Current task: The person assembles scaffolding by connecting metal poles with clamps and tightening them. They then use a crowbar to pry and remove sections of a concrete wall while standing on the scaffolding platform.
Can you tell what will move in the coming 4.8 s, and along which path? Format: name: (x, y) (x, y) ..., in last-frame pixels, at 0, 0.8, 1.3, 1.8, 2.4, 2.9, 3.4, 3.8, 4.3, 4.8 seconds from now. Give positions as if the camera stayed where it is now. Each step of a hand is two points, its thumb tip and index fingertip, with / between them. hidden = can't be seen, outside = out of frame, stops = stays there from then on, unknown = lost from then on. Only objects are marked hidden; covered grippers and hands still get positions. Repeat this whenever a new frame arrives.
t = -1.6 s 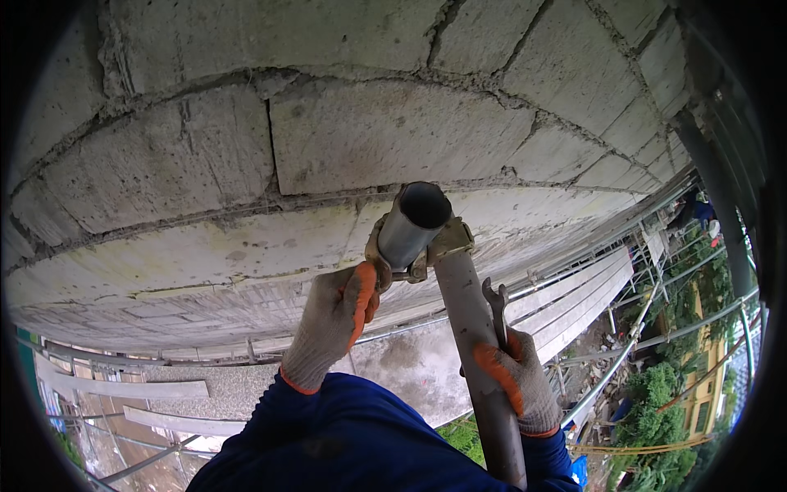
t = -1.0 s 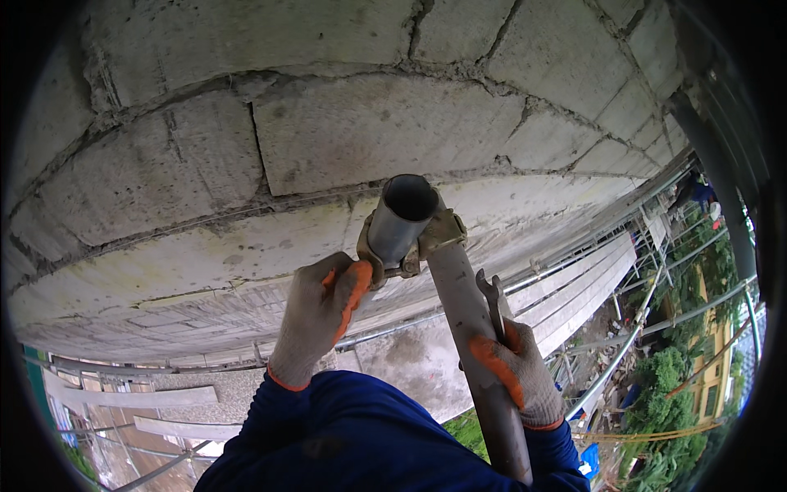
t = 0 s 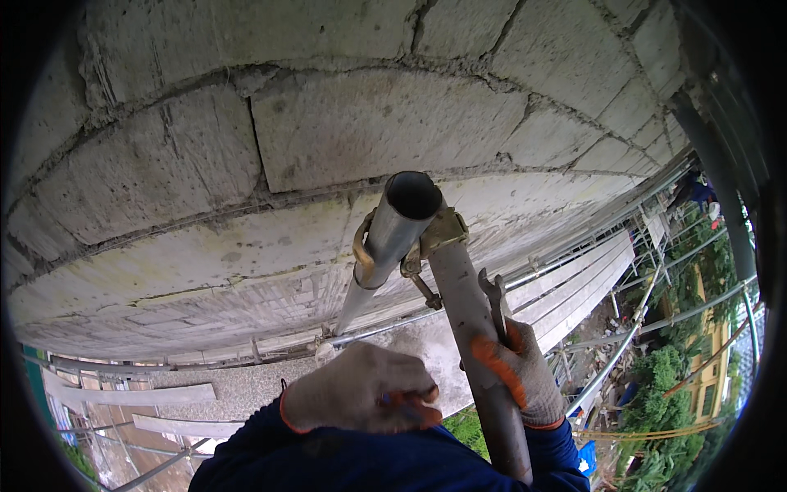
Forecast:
rusty steel scaffold pipe: (482, 357) (506, 369) (502, 391) (508, 386) outside outside outside outside outside outside
steel wrench: (497, 307) (504, 297) (494, 309) (514, 304) hidden hidden hidden hidden outside outside
brass-coloured swivel clamp: (418, 246) (449, 238) (448, 256) (464, 249) (411, 379) (396, 423) (414, 449) (433, 474) outside outside
left hand: (423, 388)/(416, 368) (369, 246)/(371, 210) (377, 282)/(363, 228) (369, 289)/(366, 221) (412, 300)/(408, 248) (428, 372)/(436, 338) (417, 390)/(419, 362) (459, 386)/(462, 373) outside outside
right hand: (471, 346)/(468, 333) (486, 346)/(493, 330) (480, 345)/(486, 335) (501, 345)/(507, 334) (406, 405)/(412, 396) (399, 429)/(402, 428) (403, 460)/(403, 460) (417, 459)/(414, 458) outside outside

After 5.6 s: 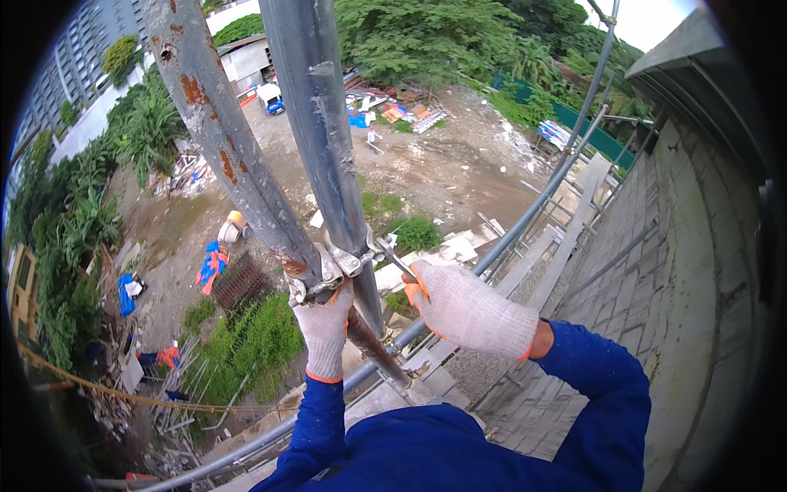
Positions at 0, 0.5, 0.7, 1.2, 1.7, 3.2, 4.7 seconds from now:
rusty steel scaffold pipe: (295, 258) (293, 256) (285, 255) (278, 263) (261, 276) (288, 253) (275, 256)
steel wrench: (398, 262) (398, 264) (396, 268) (388, 268) (375, 253) (421, 269) (393, 259)
brass-coloured swivel clamp: (411, 379) (410, 380) (423, 378) (426, 366) (428, 358) (407, 380) (408, 363)
silver swivel clamp: (334, 267) (333, 264) (327, 266) (322, 275) (315, 283) (324, 262) (319, 259)
left hand: (348, 278)/(320, 260) (349, 280)/(321, 261) (344, 282)/(317, 266) (336, 284)/(311, 266) (326, 295)/(294, 272) (337, 271)/(310, 252) (333, 277)/(305, 260)
right hand: (412, 293)/(416, 284) (404, 286)/(407, 278) (406, 293)/(407, 281) (403, 291)/(406, 286) (387, 279)/(389, 270) (435, 281)/(429, 294) (413, 292)/(419, 286)

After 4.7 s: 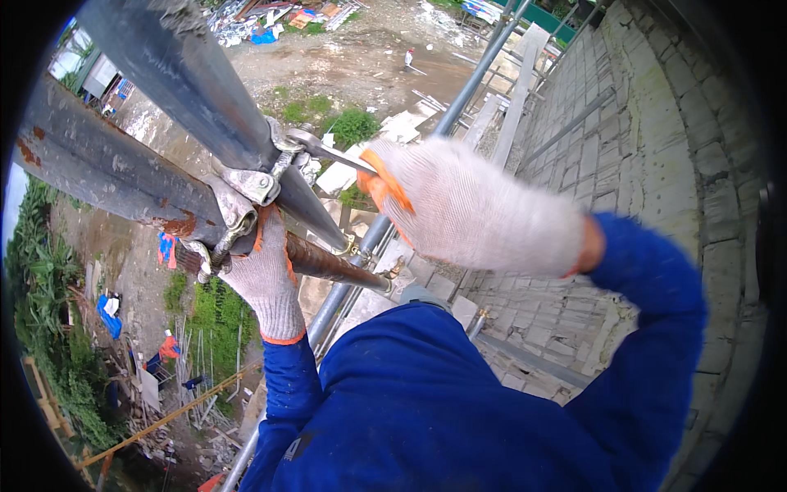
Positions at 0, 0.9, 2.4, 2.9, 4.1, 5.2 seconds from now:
rusty steel scaffold pipe: (191, 212) (210, 235) (212, 240) (153, 164) (159, 166) (174, 132)
steel wrench: (338, 156) (240, 54) (276, 126) hidden hidden hidden
brass-coloured swivel clamp: (393, 282) (382, 265) (388, 279) hidden hidden hidden
silver swivel clamp: (243, 191) (261, 220) (261, 227) (205, 226) (223, 214) (232, 169)
left hand: (267, 208)/(227, 200) (276, 221)/(219, 202) (276, 222)/(224, 210) (263, 195)/(219, 196) (266, 191)/(229, 192) (262, 183)/(196, 173)
right hand: (380, 197)/(386, 185) (154, 1)/outside (244, 105)/(220, 96) (279, 100)/(258, 75) (325, 78)/(315, 67) (317, 67)/(292, 73)

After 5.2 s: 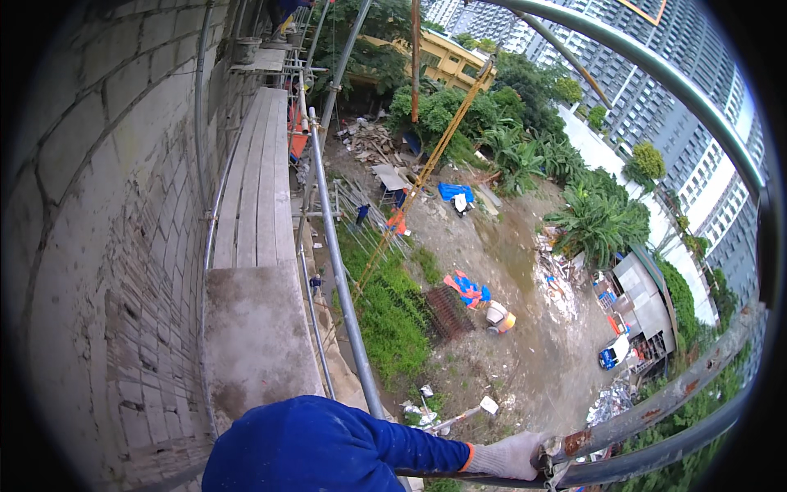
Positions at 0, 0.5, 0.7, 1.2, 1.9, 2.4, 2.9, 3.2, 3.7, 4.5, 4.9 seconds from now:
rusty steel scaffold pipe: (584, 442) (576, 443) (568, 440) (518, 421) (444, 378) (397, 388) (390, 394) (394, 414) (408, 420) (469, 452) (471, 425)
steel wrench: hidden hidden outside outside outside (290, 486) outside outside (390, 439) hidden hidden
brass-coloured swivel clamp: hidden hidden hidden hidden (380, 484) outside outside hidden outside (463, 488) (468, 452)
silver swivel clamp: (548, 460) (547, 465) (540, 464) (510, 447) (497, 333) (478, 310) (463, 323) (445, 346) (434, 376) hidden hidden
left hand: (534, 472)/(559, 440) (537, 472)/(555, 446) (544, 472)/(553, 451) (503, 447)/(520, 428) (445, 357)/(481, 348) (417, 335)/(461, 322) (441, 329)/(439, 331) (428, 369)/(424, 374) (413, 424)/(408, 427) (442, 443)/(464, 430) (448, 445)/(461, 433)
right hand: outside outside outside outside (308, 491)/(296, 482) outside/(304, 485) outside outside (394, 443)/(425, 489) (445, 419)/(468, 427) (484, 484)/(511, 485)

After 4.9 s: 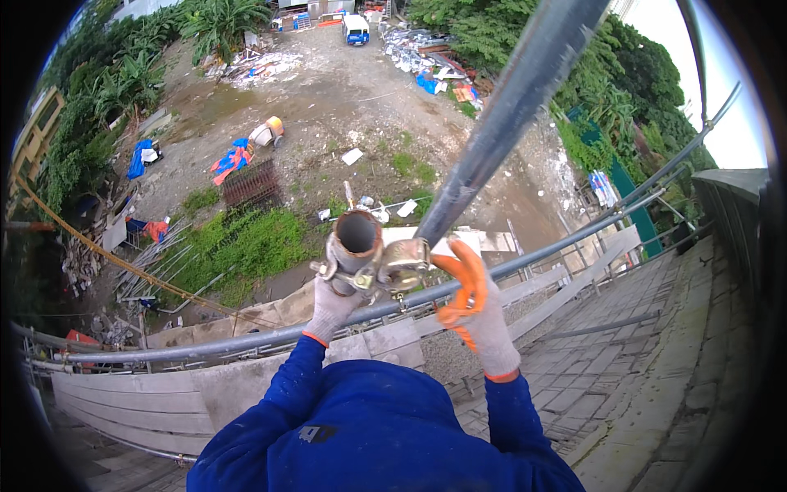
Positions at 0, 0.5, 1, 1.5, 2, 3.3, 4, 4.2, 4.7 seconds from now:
rusty steel scaffold pipe: (348, 256) (322, 278) (293, 280) (330, 233) (353, 239) (400, 276) (411, 285) (407, 279) (397, 263)
brass-coloured swivel clamp: (384, 264) (367, 268) (327, 266) (363, 227) (385, 215) (432, 264) (432, 262) (429, 261) (427, 257)
left hand: (369, 289)/(356, 269) (354, 298)/(348, 287) (330, 296)/(323, 282) (356, 257)/(341, 243) (373, 249)/(359, 238) (415, 261)/(398, 247) (435, 295)/(409, 259) (423, 280)/(406, 249) (409, 266)/(408, 239)
right hand: (432, 304)/(448, 253) (437, 261)/(445, 245) (369, 242)/(378, 234) (484, 261)/(476, 264) (417, 187)/(400, 178) (464, 252)/(453, 240) (440, 222)/(434, 226) (442, 232)/(437, 231) (450, 241)/(456, 215)

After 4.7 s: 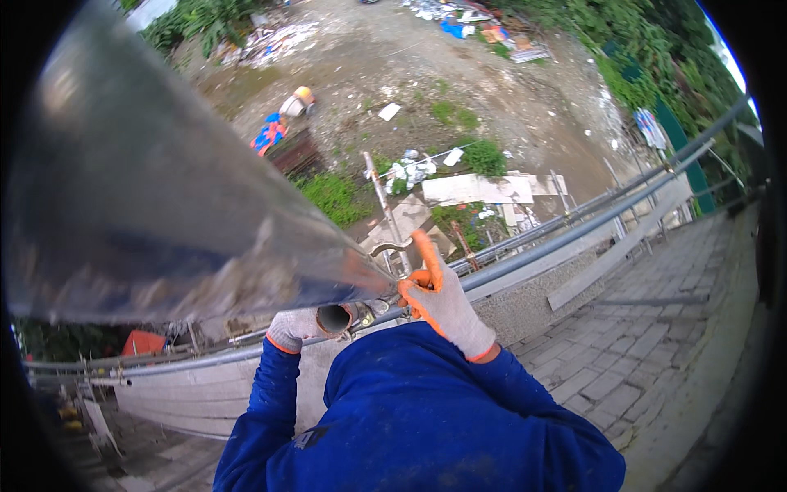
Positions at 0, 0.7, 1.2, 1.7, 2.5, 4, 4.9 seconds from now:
rusty steel scaffold pipe: (334, 319) (334, 298) (334, 291) (339, 294) (332, 298) (278, 328) (336, 281)
brass-coloured swivel clamp: (373, 307) (370, 304) (370, 304) (372, 304) (370, 306) (303, 328) (375, 303)
left hand: (346, 324)/(356, 278) (339, 337)/(367, 269) (337, 310)/(352, 269) (355, 320)/(350, 256) (378, 319)/(326, 268) (302, 359)/(271, 296) (377, 313)/(336, 258)
right hand: (401, 287)/(422, 238) (409, 305)/(407, 284) (405, 299)/(405, 291) (400, 291)/(405, 289) (402, 297)/(405, 295) (306, 349)/(312, 328) (472, 268)/(465, 258)

